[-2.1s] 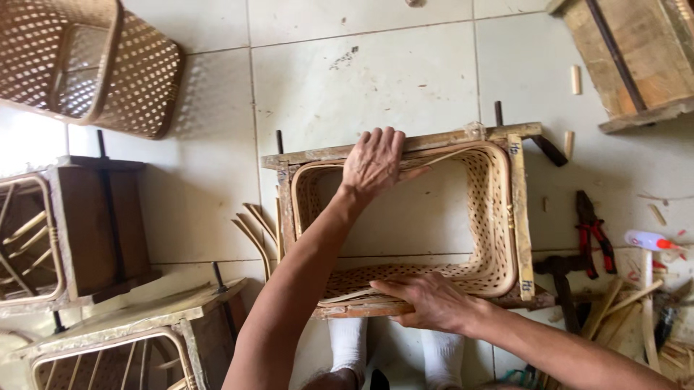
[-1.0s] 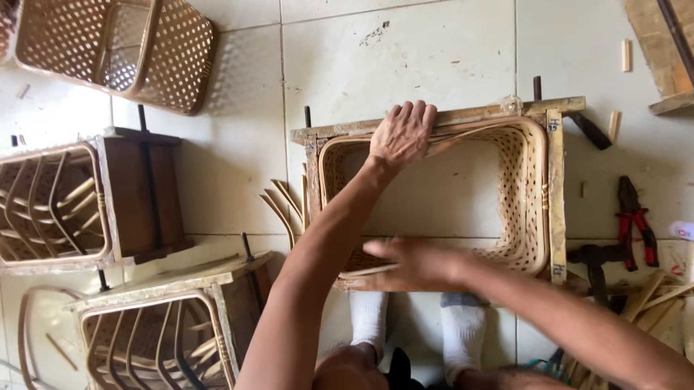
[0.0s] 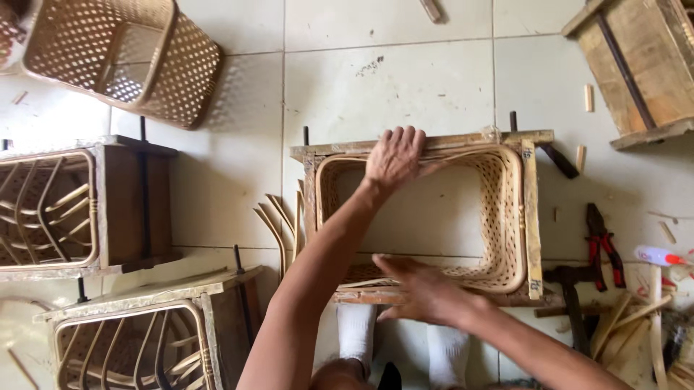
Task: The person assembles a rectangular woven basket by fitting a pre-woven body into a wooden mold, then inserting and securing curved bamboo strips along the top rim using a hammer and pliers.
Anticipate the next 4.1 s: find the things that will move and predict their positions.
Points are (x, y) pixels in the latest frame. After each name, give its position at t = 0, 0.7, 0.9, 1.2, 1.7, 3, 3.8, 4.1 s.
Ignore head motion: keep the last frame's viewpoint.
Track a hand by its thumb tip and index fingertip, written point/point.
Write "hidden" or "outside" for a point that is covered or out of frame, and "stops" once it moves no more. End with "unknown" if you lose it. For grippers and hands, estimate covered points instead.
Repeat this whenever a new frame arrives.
left hand: (444, 167)/(414, 137) (352, 144)/(346, 107) (328, 163)/(296, 133) (330, 159)/(306, 135) (443, 187)/(422, 119) (447, 165)/(419, 130) (447, 166)/(419, 125) (440, 189)/(439, 185)
right hand: (383, 310)/(378, 254) (321, 203)/(323, 196) (318, 203)/(314, 190) (322, 201)/(316, 193) (319, 196)/(316, 189) (399, 312)/(393, 263) (403, 312)/(400, 264) (561, 240)/(562, 225)

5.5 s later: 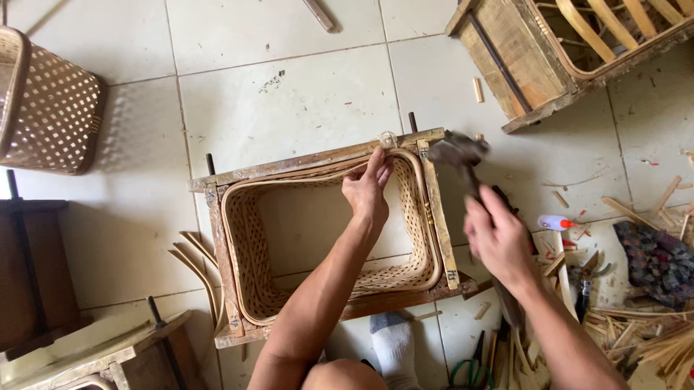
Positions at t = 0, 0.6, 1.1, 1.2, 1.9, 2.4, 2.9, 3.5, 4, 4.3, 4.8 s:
dark hammer: (473, 184) (506, 200) (495, 264) (470, 286) (470, 286) (470, 286) (470, 286) (470, 286) (470, 286) (470, 286) hidden
red-handled pliers: (512, 219) (512, 219) (512, 219) (512, 219) (530, 196) (405, 199) (404, 198) (511, 262) (558, 261) (528, 292) (528, 292)
left hand: (378, 151)/(366, 158) (386, 166)/(380, 165) (383, 155)/(382, 114) (383, 155)/(377, 116) (377, 155)/(384, 118) (376, 154)/(380, 121) (372, 151)/(384, 122) (366, 168)/(338, 144) (359, 166)/(330, 143) (341, 181)/(310, 134) (192, 285)/(185, 264)
right hand: (473, 212)/(466, 199) (496, 220)/(502, 203) (483, 282)/(495, 273) (501, 251)/(514, 242) (512, 221)/(502, 213) (396, 220)/(390, 203) (398, 215)/(393, 214) (501, 283)/(497, 288) (552, 286)/(569, 288) (514, 266)/(530, 251) (391, 265)/(378, 246)

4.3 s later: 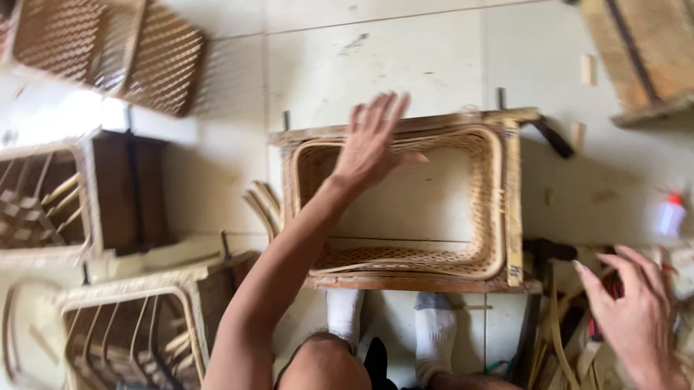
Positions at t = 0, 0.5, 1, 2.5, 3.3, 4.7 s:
long curved bamboo strip: hidden hidden (279, 207) (430, 168) (316, 189) (294, 178)
left hand: (417, 148)/(395, 94) (251, 223)/(247, 203) (271, 228)/(264, 224) (293, 202)/(266, 186) (290, 213)/(284, 182) (325, 221)/(299, 191)
right hand: (584, 273)/(608, 261) (454, 241)/(445, 220) (457, 238)/(450, 219) (309, 150)/(293, 136) (308, 194)/(299, 188) (292, 114)/(286, 56)

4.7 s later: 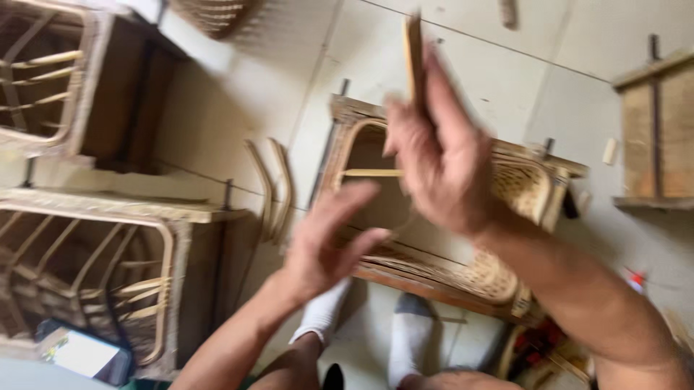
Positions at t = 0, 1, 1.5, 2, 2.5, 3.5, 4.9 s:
long curved bamboo strip: (415, 97) (457, 186) (430, 174) (434, 158) stops
short curved bamboo strip: hidden hidden hidden hidden (245, 182) (522, 207) (510, 222)
left hand: (373, 232)/(362, 194) (308, 206)/(290, 184) (315, 205)/(319, 182) (312, 208)/(317, 185) (253, 206)/(251, 198) (438, 264)/(442, 221) (456, 195)/(460, 167)
right hand: (405, 119)/(423, 56) (354, 172)/(334, 156) (343, 198)/(327, 187) (343, 203)/(328, 183) (361, 205)/(356, 179) (538, 141)/(557, 103) (518, 171)/(519, 157)

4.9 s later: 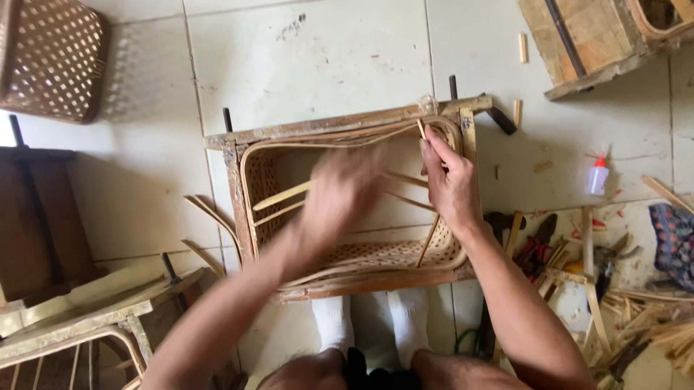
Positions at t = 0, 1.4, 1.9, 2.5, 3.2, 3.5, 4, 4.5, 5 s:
short curved bamboo strip: (439, 200) (418, 237) stops
short curved bamboo strip: hidden (225, 215) (337, 167) (423, 193) (411, 195) (416, 192) (415, 196) (415, 197) (416, 190)
left hand: (378, 198)/(368, 172) (243, 228)/(229, 226) (344, 241)/(340, 211) (380, 295)/(378, 261) (354, 189)/(347, 161) (388, 140)/(366, 103) (388, 135)/(366, 106) (382, 134)/(366, 106) (385, 135)/(373, 97)
right hand: (425, 150)/(423, 132) (381, 168)/(380, 151) (339, 169)/(352, 114) (407, 136)/(404, 114) (394, 148)/(392, 127) (401, 144)/(404, 124) (396, 150)/(398, 131) (394, 150)/(396, 130) (400, 146)/(402, 128)

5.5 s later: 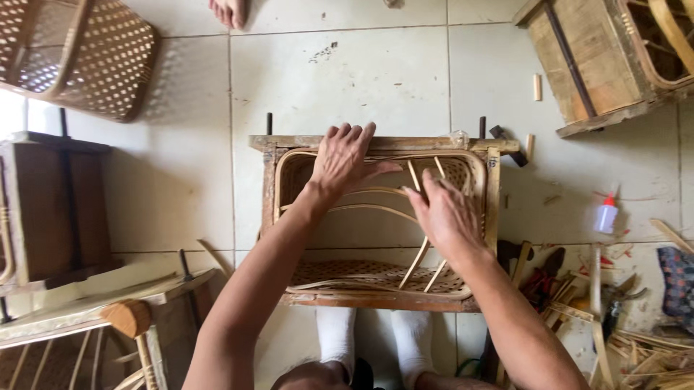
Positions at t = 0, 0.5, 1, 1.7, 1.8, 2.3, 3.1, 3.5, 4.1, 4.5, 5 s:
short curved bamboo strip: (427, 227) (426, 228) (425, 232) (418, 266) stops
short curved bamboo strip: hidden hidden hidden hidden (245, 250) (221, 233) (405, 224) (402, 223) (404, 220) (404, 222) (396, 220)
left hand: (393, 171)/(368, 123) (398, 166)/(363, 139) (395, 165)/(363, 135) (281, 176)/(268, 146) (217, 210)/(216, 198) (224, 251)/(223, 246) (359, 314)/(363, 282) (358, 310)/(363, 282) (383, 161)/(369, 130) (376, 157)/(369, 132) (366, 161)/(359, 128)
right hand: (413, 190)/(430, 170) (407, 179)/(417, 163) (409, 181)/(416, 165) (412, 176)/(429, 158) (412, 179)/(421, 156) (375, 202)/(375, 174) (398, 171)/(403, 148) (394, 174)/(399, 152) (390, 173)/(392, 155) (388, 176)/(390, 160) (397, 165)/(408, 153)

